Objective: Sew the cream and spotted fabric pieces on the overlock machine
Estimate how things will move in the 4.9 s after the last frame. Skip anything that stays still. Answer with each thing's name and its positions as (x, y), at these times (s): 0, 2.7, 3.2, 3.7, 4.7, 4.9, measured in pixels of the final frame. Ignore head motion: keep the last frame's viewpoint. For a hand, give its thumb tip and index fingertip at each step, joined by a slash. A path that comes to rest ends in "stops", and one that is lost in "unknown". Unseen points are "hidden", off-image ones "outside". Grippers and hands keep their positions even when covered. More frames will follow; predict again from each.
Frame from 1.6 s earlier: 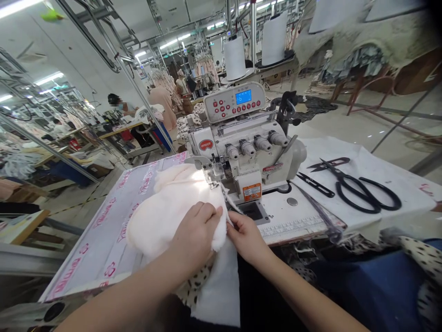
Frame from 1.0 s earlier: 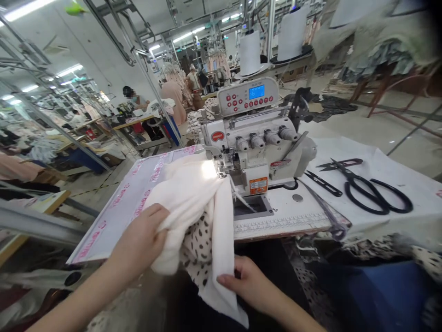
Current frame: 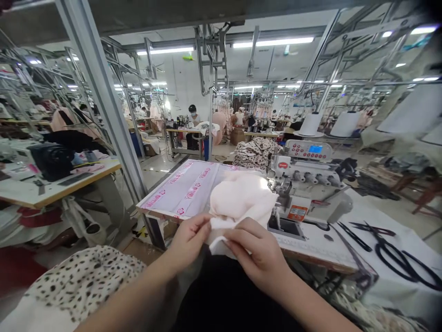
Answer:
cream-lined spotted garment piece: (238, 205) (230, 231) (239, 229) (249, 219) (249, 203) (248, 198)
left hand: (214, 224)/(219, 224) (245, 194)/(235, 193) (248, 194)/(235, 190) (255, 182)/(238, 177) (253, 169)/(240, 167) (251, 167)/(241, 165)

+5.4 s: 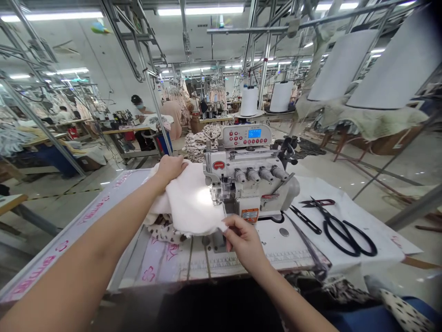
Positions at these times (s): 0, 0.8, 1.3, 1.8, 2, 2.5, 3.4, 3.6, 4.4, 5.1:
cream-lined spotted garment piece: (188, 201) (181, 194) (174, 190) (166, 185) (166, 195) (146, 211) (91, 278) (108, 256) (98, 277) (31, 307)
left hand: (188, 163)/(181, 163) (198, 219)/(211, 214) (206, 210)/(210, 204) (206, 176)/(206, 180) (189, 169)/(191, 179) (103, 201)/(107, 221) outside (78, 282)/(33, 254) (51, 262)/(73, 252) outside
right hand: (221, 227)/(223, 230) (223, 228)/(221, 230) (222, 212)/(218, 216) (242, 238)/(238, 232) (242, 242)/(237, 239) (142, 223)/(140, 230) (165, 280)/(159, 275) (153, 263)/(151, 241) (108, 236)/(112, 244) (99, 246)/(91, 245)

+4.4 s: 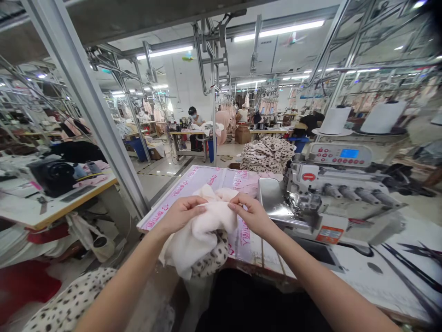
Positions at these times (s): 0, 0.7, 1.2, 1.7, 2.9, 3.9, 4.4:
cream-lined spotted garment piece: (202, 232) (173, 233) (171, 222) (201, 241) (198, 240) (202, 246) (170, 199)
left hand: (207, 209)/(209, 208) (142, 172)/(140, 173) (124, 170)/(131, 177) (205, 222)/(207, 221) (155, 279)/(147, 250) (144, 234)/(145, 228) (125, 167)/(120, 169)
right hand: (230, 205)/(231, 211) (208, 211)/(206, 209) (230, 178)/(226, 181) (233, 246)/(225, 238) (220, 241)/(207, 227) (195, 204)/(198, 201) (208, 129)/(208, 131)

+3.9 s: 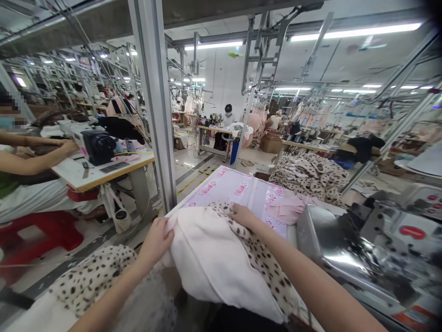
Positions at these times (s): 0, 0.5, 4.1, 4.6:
cream-lined spotted garment piece: (224, 258) (206, 201) hidden hidden
left hand: (173, 230)/(173, 222) (176, 158)/(168, 158) unknown
right hand: (228, 212)/(230, 209) (274, 133)/(272, 136) unknown

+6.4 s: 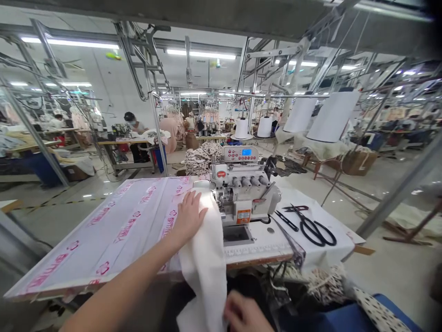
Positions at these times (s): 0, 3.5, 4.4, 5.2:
long cream fabric piece: (206, 254) (186, 242) stops
spotted fabric piece with ears: (376, 312) (148, 279) (140, 264) (134, 290)
left hand: (204, 208)/(201, 195) (89, 234)/(115, 227) (77, 307)/(80, 303) (52, 285)/(61, 277)

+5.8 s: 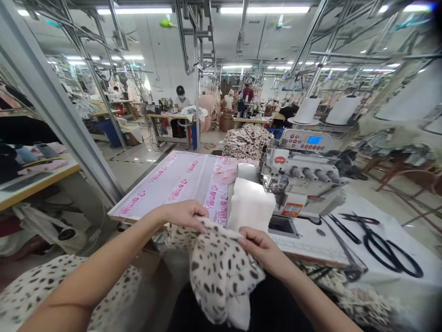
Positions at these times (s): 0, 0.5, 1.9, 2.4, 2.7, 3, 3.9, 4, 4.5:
long cream fabric piece: (249, 210) (249, 210) (272, 281) (269, 273) (264, 268) (272, 265) (269, 261) (269, 259) (275, 255)
spotted fabric piece with ears: (218, 263) (222, 261) (247, 233) (249, 226) (249, 227) (250, 227) (249, 229) (249, 227) (254, 226)
left hand: (206, 237)/(203, 233) (174, 221)/(173, 213) (268, 190)/(262, 191) (267, 191)/(261, 194) (266, 191)/(262, 192) (266, 190)/(262, 191) (263, 187)/(264, 187) (261, 186)/(264, 186) (268, 188)/(268, 191)
right hand: (237, 239)/(244, 251) (250, 243)/(257, 255) (268, 249)/(268, 250) (251, 260)/(250, 264) (249, 258)/(248, 261) unknown

